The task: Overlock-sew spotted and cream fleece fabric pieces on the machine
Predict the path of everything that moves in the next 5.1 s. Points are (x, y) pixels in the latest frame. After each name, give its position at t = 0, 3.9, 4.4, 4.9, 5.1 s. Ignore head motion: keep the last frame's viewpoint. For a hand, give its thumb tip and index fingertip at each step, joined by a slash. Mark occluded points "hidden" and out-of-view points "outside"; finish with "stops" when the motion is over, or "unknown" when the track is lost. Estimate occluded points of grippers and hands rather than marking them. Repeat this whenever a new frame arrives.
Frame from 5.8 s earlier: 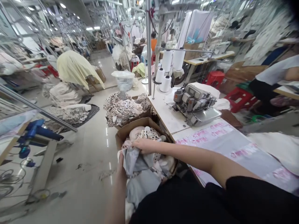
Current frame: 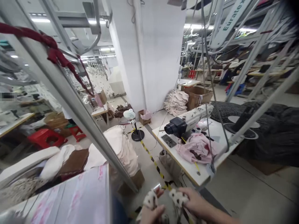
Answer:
long spotted fleece strip: (164, 200) hidden (163, 88) (166, 100) (166, 103)

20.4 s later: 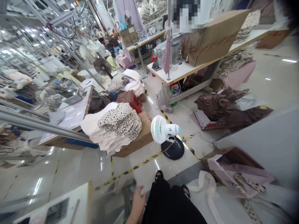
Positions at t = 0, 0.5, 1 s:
spotted fleece panel: (121, 120) (120, 116) (113, 111)
left hand: (145, 192)/(143, 186) (108, 123)/(113, 119) (97, 105)/(98, 107)

